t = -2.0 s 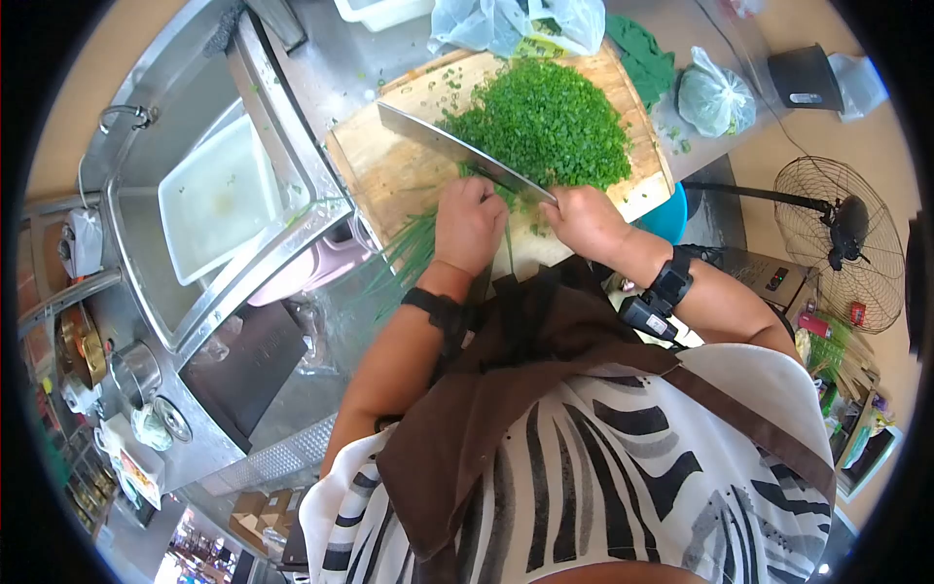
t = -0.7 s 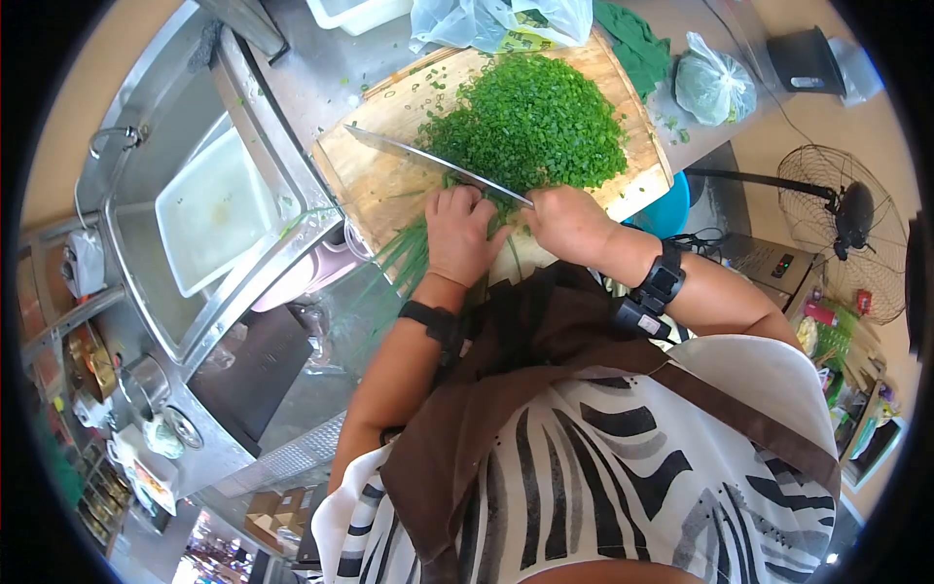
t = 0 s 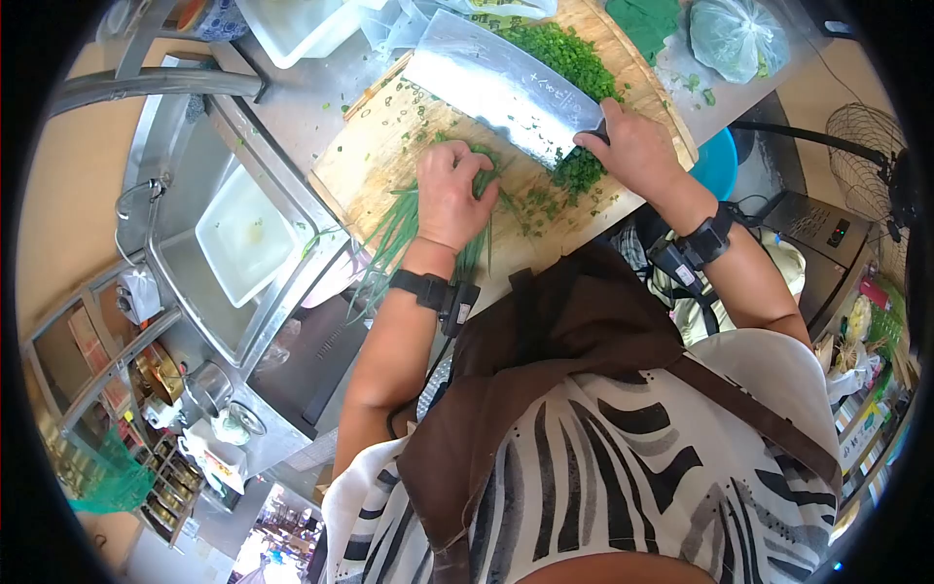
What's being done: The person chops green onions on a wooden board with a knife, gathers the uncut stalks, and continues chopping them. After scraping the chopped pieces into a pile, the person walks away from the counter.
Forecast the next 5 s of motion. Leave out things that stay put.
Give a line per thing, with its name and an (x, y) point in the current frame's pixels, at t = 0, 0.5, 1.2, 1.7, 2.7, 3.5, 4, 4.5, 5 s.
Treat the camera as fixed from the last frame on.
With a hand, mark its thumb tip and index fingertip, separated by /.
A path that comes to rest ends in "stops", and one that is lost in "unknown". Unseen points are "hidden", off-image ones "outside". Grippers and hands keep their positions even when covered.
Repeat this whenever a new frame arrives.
steel cleaver with wooden handle: (505, 91) (501, 94) (504, 96) (504, 96) (507, 96) (486, 133) (470, 157) (505, 182) (461, 147)
bunch of green onion stalks: (426, 212) (457, 206) (449, 218) (435, 219) (424, 227) (423, 227) (424, 229) (420, 234) (417, 232)
left hand: (488, 184)/(488, 169) (456, 169)/(438, 166) (480, 197)/(462, 194) (483, 192)/(469, 190) (497, 194)/(483, 194) (494, 193)/(482, 193) (492, 193)/(483, 189) (490, 195)/(479, 195) (485, 197)/(474, 197)
right hand: (581, 137)/(607, 120) (561, 159)/(580, 143) (479, 192)/(483, 192) (505, 187)/(504, 186) (606, 159)/(612, 125) (582, 203)/(578, 187) (557, 210)/(562, 203) (592, 233)/(599, 229) (544, 198)/(553, 194)

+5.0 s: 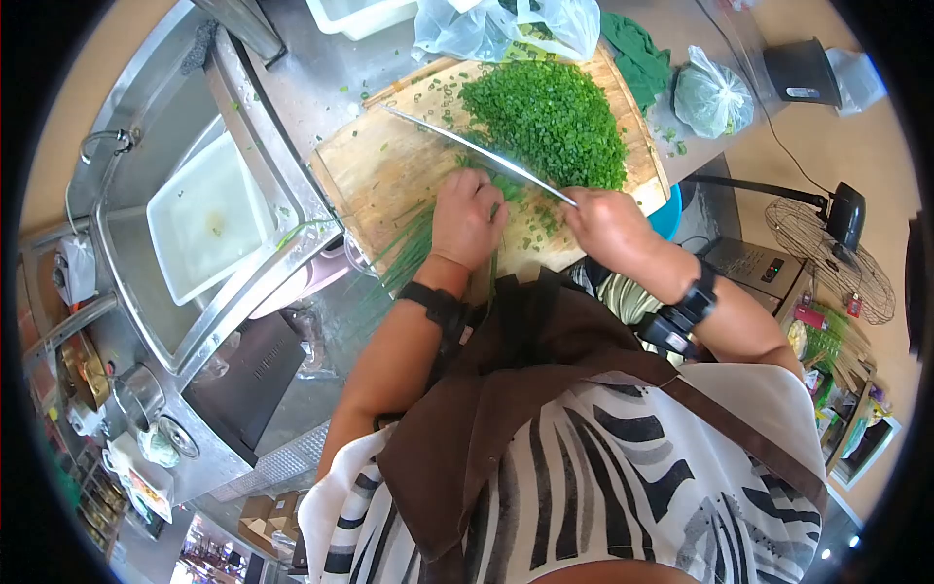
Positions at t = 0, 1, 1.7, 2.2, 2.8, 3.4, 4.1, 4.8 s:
steel cleaver with wooden handle: (489, 155) (458, 169) (462, 168) (496, 190) (510, 202) stops
bunch of green onion stalks: (429, 231) (427, 236) (425, 243) (424, 244) (422, 247) (420, 251) stops
left hand: (503, 205)/(496, 202) (500, 212)/(498, 204) (499, 216)/(496, 205) (496, 217)/(491, 207) (496, 220)/(493, 207) (497, 221)/(493, 211) (494, 228)/(491, 214) (493, 229)/(489, 218)
right hand: (570, 208)/(575, 207) (544, 219)/(553, 219) (541, 220)/(548, 216) (576, 244)/(584, 243) (589, 252)/(598, 253) (591, 258)/(599, 257) (592, 265)/(600, 262) (590, 263)/(597, 265)

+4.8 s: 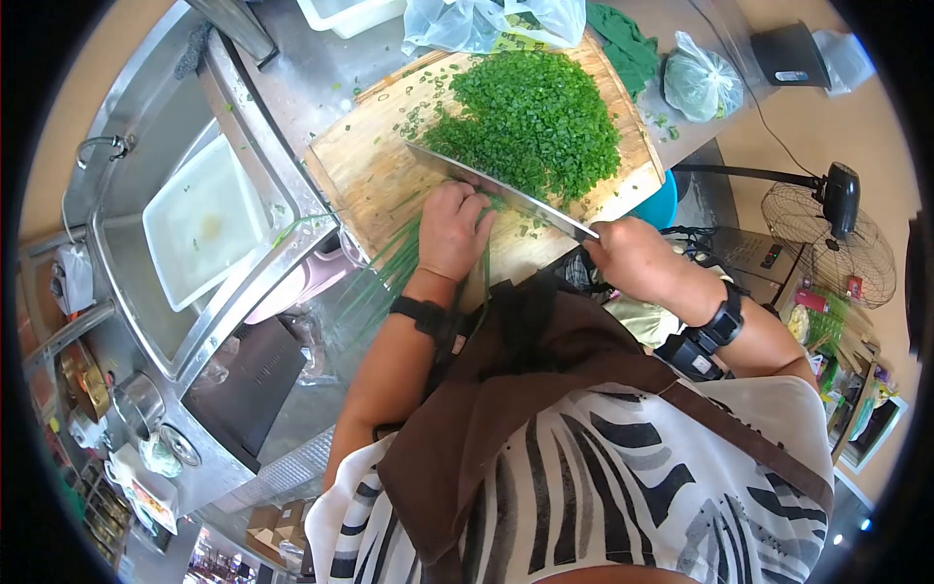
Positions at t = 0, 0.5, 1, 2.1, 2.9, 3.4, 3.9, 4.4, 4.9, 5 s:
steel cleaver with wooden handle: (506, 191) (479, 140) (544, 103) stops
bunch of green onion stalks: (414, 245) (422, 240) (441, 189) (451, 194) (460, 185) (451, 192) (456, 195) (455, 194) stops
left hand: (489, 216)/(485, 205) (489, 227)/(486, 206) (497, 168)/(498, 145) (477, 172)/(465, 168) (482, 174)/(480, 164) (479, 171)/(475, 162) (477, 171)/(473, 164) (485, 179)/(472, 170) (486, 179)/(483, 173) (486, 176)/(487, 170)
right hand: (588, 245)/(595, 247) (547, 190)/(553, 191) (587, 159)/(610, 147) (480, 184)/(483, 182) (521, 146)/(514, 129) (513, 93)/(513, 89) (497, 170)/(500, 170) (494, 189)/(490, 187) (556, 180)/(549, 164) (599, 169)/(603, 145)

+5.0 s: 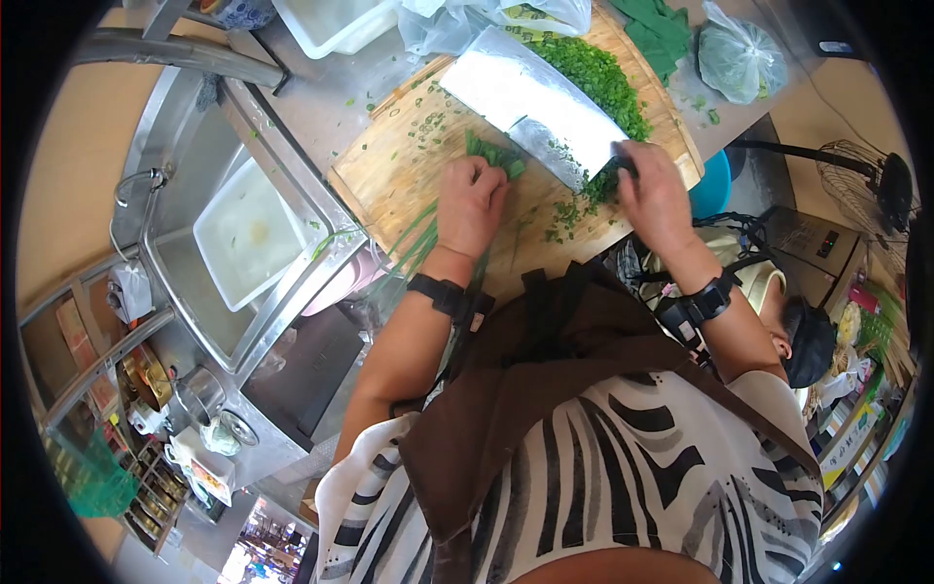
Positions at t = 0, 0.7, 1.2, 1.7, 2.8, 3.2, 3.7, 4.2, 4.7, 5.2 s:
steel cleaver with wooden handle: (540, 107) (547, 124) (494, 153) (517, 170) (505, 176) (460, 134) (450, 152) (479, 173) (499, 190) (480, 165)
bunch of green onion stalks: (464, 209) (450, 209) (441, 219) (441, 220) (439, 224) (438, 225) (437, 228) (436, 230) stops
right hand: (620, 172)/(623, 146) (621, 174)/(625, 180) (584, 210)/(584, 197) (615, 211)/(617, 206) (615, 227)/(617, 221) (557, 184)/(565, 180) (547, 188)/(559, 185) (592, 219)/(592, 213) (603, 233)/(611, 227) (590, 216)/(595, 213)

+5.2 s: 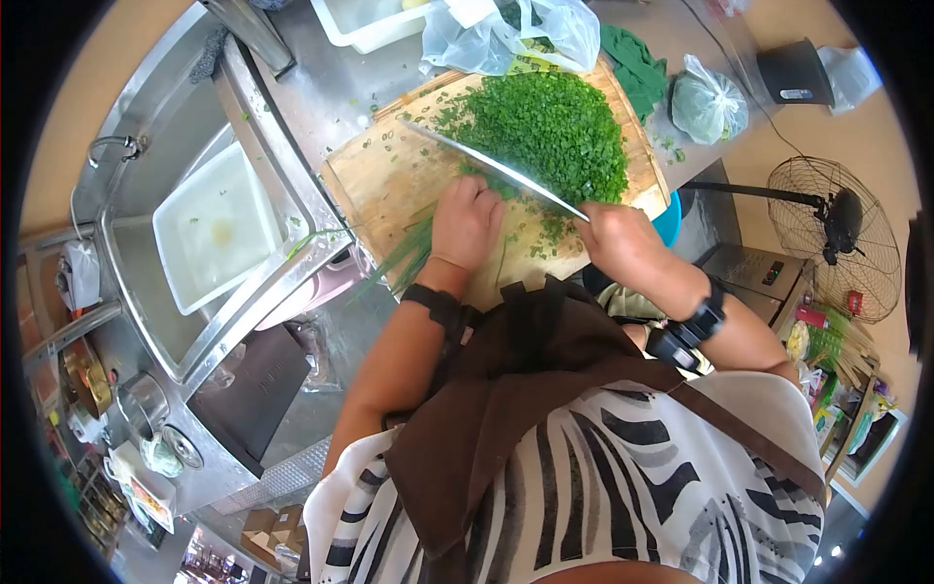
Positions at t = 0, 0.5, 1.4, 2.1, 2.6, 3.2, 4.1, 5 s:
steel cleaver with wooden handle: (502, 168) (470, 153) (507, 200) (481, 192) (509, 207) (503, 199) (449, 186) (488, 188)
bunch of green onion stalks: (426, 239) (424, 242) (426, 247) (425, 247) (423, 249) (422, 253) (422, 258) (419, 261)
left hand: (499, 209)/(496, 201) (497, 206)/(496, 200) (496, 206)/(495, 202) (497, 213)/(495, 202) (495, 215)/(495, 208) (491, 221)/(491, 217) (488, 224)/(488, 221) (488, 232)/(489, 223)
right hand: (585, 228)/(589, 226) (555, 210)/(555, 206) (597, 252)/(598, 251) (564, 241)/(572, 238) (591, 257)/(596, 253) (582, 250)/(586, 246) (528, 227)/(537, 225) (571, 246)/(575, 240)

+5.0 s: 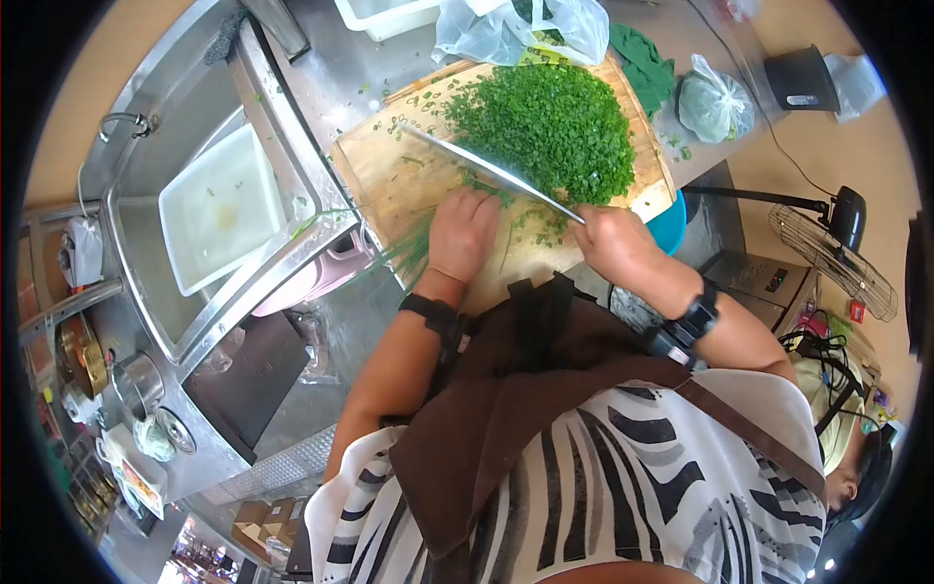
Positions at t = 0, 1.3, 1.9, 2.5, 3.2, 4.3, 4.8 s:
steel cleaver with wooden handle: (496, 171) (494, 181) (469, 177) (477, 155) (522, 129) (475, 143) (500, 171)
bunch of green onion stalks: (425, 242) (424, 250) (423, 252) (443, 240) (482, 202) (452, 219) (446, 220)
left hand: (495, 216)/(496, 207) (491, 223)/(488, 223) (495, 229)/(491, 221) (493, 221)/(493, 217) (499, 177)/(482, 168) (512, 198)/(506, 195) (512, 197)/(506, 193)
right hand: (578, 231)/(581, 226) (570, 236)/(576, 234) (554, 232)/(557, 232) (561, 217)/(555, 216) (583, 192)/(587, 192) (563, 200)/(562, 197) (582, 225)/(590, 224)

